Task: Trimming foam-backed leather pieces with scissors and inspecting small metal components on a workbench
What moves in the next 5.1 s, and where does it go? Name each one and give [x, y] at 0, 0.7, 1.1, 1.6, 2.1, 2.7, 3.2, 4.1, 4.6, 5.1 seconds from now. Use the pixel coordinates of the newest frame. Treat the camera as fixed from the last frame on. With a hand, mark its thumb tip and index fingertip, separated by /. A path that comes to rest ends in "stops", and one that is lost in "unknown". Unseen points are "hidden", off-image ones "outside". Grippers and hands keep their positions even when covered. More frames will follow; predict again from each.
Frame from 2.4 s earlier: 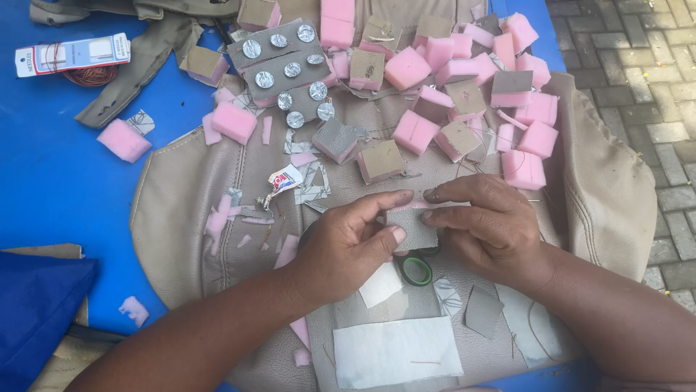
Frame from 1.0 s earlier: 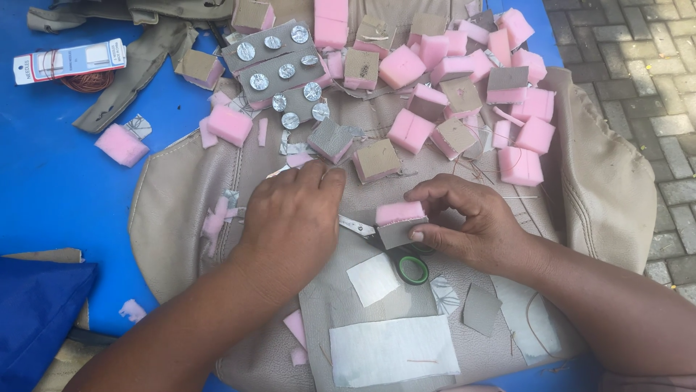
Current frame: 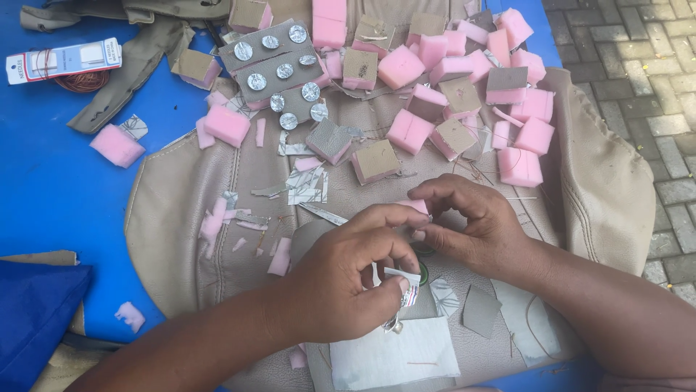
pink foam block: [412, 208] [414, 201] [399, 224] [402, 234] [383, 192] [398, 205] [401, 208] [394, 215] [398, 216] [393, 211]
gray leather square: hidden [433, 209] [417, 234] [424, 248] [424, 179] stops
crumpled glue tube: [399, 296] [369, 252] [370, 251] [374, 283] [368, 249] [383, 283] [391, 286] [420, 224] [434, 226] [422, 228]
left hand: [395, 282]/[411, 276] [401, 243]/[399, 247] [407, 237]/[404, 247] [404, 231]/[398, 266] [368, 207]/[383, 217] [390, 223]/[415, 222] [395, 226]/[415, 215] [411, 249]/[410, 223] [388, 233]/[394, 225] [387, 228]/[389, 223]
right hand: [417, 232]/[414, 198] [446, 202]/[435, 174] [428, 222]/[414, 202] [422, 227]/[420, 224] [437, 185]/[443, 161] [387, 296]/[386, 273] [396, 285]/[380, 270] [426, 248]/[416, 203] [430, 252]/[430, 210] [425, 244]/[418, 201]

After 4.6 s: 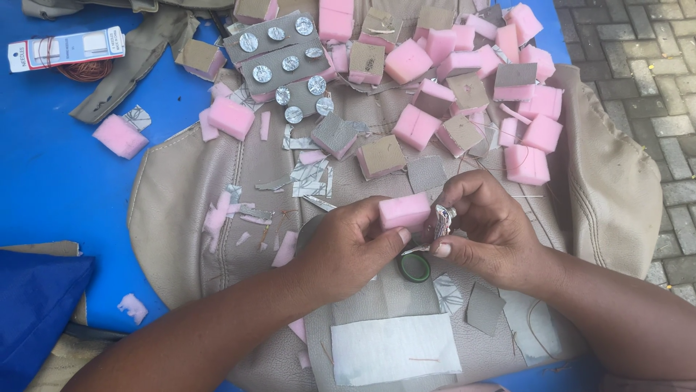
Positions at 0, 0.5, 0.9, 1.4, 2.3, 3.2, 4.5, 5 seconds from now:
pink foam block: [405, 212] [399, 208] [390, 207] [399, 228] hidden [385, 236] [398, 224] [394, 211]
crumpled glue tube: [440, 223] [429, 225] [426, 221] [439, 211] [444, 233] [421, 238] [422, 270] [414, 229]
left hand: [394, 230]/[400, 221] [393, 225]/[394, 219] [392, 215]/[375, 153] [428, 260]/[420, 224] [408, 241]/[391, 254] [408, 234]/[408, 235] [405, 236]/[418, 221] [404, 234]/[412, 224]
right hand: [436, 250]/[436, 207] [431, 241]/[424, 198] [427, 244]/[422, 202] [443, 231]/[449, 183] [424, 250]/[431, 242] [421, 256]/[423, 252] [433, 248]/[437, 225] [435, 246]/[435, 218]

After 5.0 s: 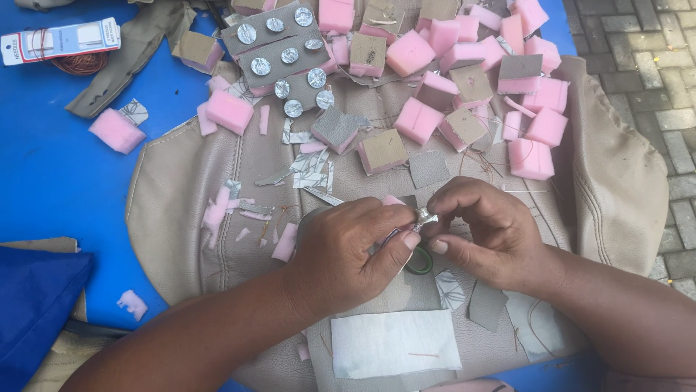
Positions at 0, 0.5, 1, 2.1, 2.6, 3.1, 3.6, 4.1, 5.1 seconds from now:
pink foam block: [393, 207] [396, 230] [397, 212] [406, 212] [416, 231] [403, 216] [399, 213] [404, 217] [401, 202]
crumpled glue tube: [413, 225] [418, 245] [421, 240] [440, 275] [433, 273] [432, 270] [426, 260] [420, 267] [422, 251]
left hand: [402, 230]/[411, 220] [412, 242]/[419, 229] [406, 232]/[415, 227] [387, 232]/[393, 173] [407, 245]/[414, 215] [402, 234]/[391, 206] [399, 233]/[385, 201] [404, 235]/[388, 211] [390, 218]/[397, 181]
right hand: [434, 242]/[435, 213] [438, 221]/[437, 210] [439, 228]/[438, 207] [465, 274]/[478, 273] [455, 256]/[463, 251] [459, 241]/[460, 234] [430, 233]/[437, 225] [425, 241]/[436, 233] [431, 225]/[435, 212]

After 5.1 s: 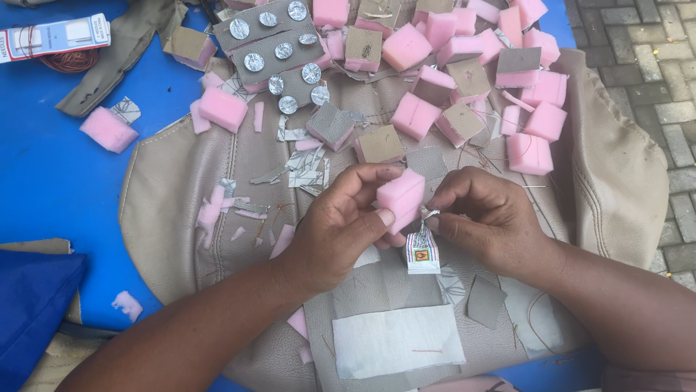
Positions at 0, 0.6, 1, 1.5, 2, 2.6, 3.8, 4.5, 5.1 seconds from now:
pink foam block: [400, 199] [415, 214] [419, 216] [413, 207] [397, 196] [385, 186] [396, 190] [391, 185] [390, 186]
gray leather square: [426, 163] [426, 163] [426, 163] [426, 163] [426, 163] [426, 163] [426, 163] [433, 160] [422, 186]
crumpled glue tube: [422, 248] [444, 274] [435, 278] [436, 268] [423, 281] [407, 332] stops
gray leather square with white backing: [368, 256] [368, 256] [368, 256] [368, 256] [368, 256] [368, 256] [447, 194] [419, 276] [419, 276]
left hand: [389, 216]/[396, 177] [415, 234]/[425, 202] [418, 238]/[428, 205] [411, 227]/[419, 192] [395, 208]/[399, 178] [371, 189]/[384, 154] [387, 202]/[395, 164] [385, 201]/[384, 159] [391, 207]/[390, 155]
right hand: [431, 222]/[435, 208] [445, 237]/[450, 236] [437, 245]/[445, 238] [442, 235]/[453, 224] [421, 250]/[427, 239] [402, 305]/[400, 293] [460, 187]/[460, 172] [438, 166]/[442, 165] [443, 190]/[447, 172]

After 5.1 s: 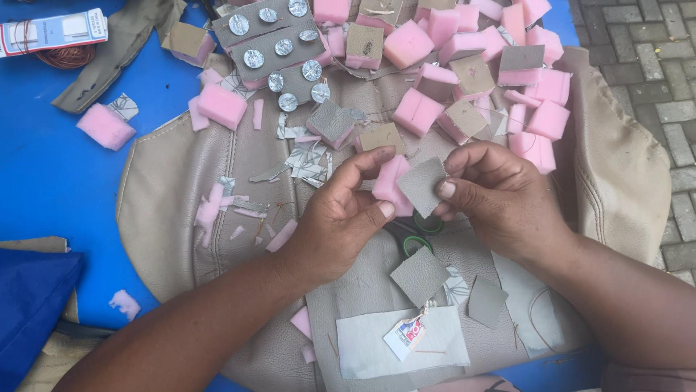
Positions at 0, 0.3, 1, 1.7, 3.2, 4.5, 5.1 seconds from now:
pink foam block: [391, 185] [392, 184] [393, 188] [386, 185] [390, 223] [410, 191] [415, 192]
gray leather square: [424, 186] [416, 190] [412, 192] [400, 199] [397, 207] hidden [396, 194]
left hand: [393, 207]/[392, 154] [396, 208]/[396, 156] [409, 225]/[400, 160] [391, 202]/[396, 156] [379, 195]/[393, 175] [393, 198]/[398, 206] [389, 198]/[395, 205]
right hand: [445, 190]/[449, 172] [434, 193]/[439, 181] [427, 199]/[434, 186] [414, 215]/[406, 181] [404, 225]/[399, 205] [423, 194]/[406, 161] [416, 213]/[411, 164]

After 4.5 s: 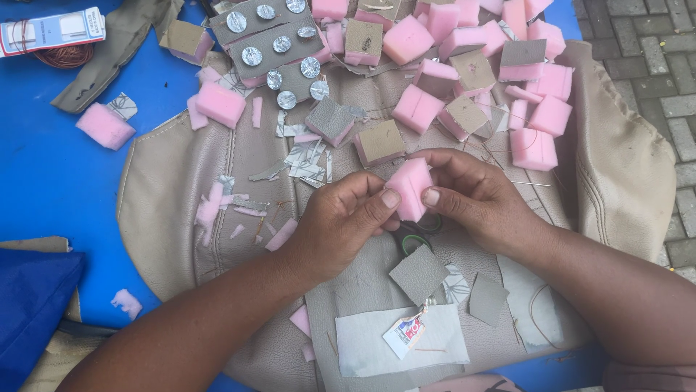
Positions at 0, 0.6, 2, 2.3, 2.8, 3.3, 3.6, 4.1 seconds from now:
pink foam block: [409, 188] [414, 190] [414, 202] [419, 209] [420, 202] [422, 197] [413, 197] [414, 199]
gray leather square: hidden [395, 192] [410, 181] hidden hidden hidden hidden hidden
left hand: [391, 195]/[398, 203] [387, 195]/[394, 203] [399, 222]/[388, 214] [400, 226]/[397, 210] [416, 225]/[398, 183] [402, 223]/[402, 206] [397, 218]/[395, 200] [406, 216]/[396, 197]
right hand: [422, 191]/[405, 158] [416, 211]/[410, 161] [415, 227]/[411, 155] [421, 235]/[419, 199] [419, 221]/[424, 191] [425, 221]/[421, 186] [421, 224]/[412, 182] [419, 226]/[424, 192]

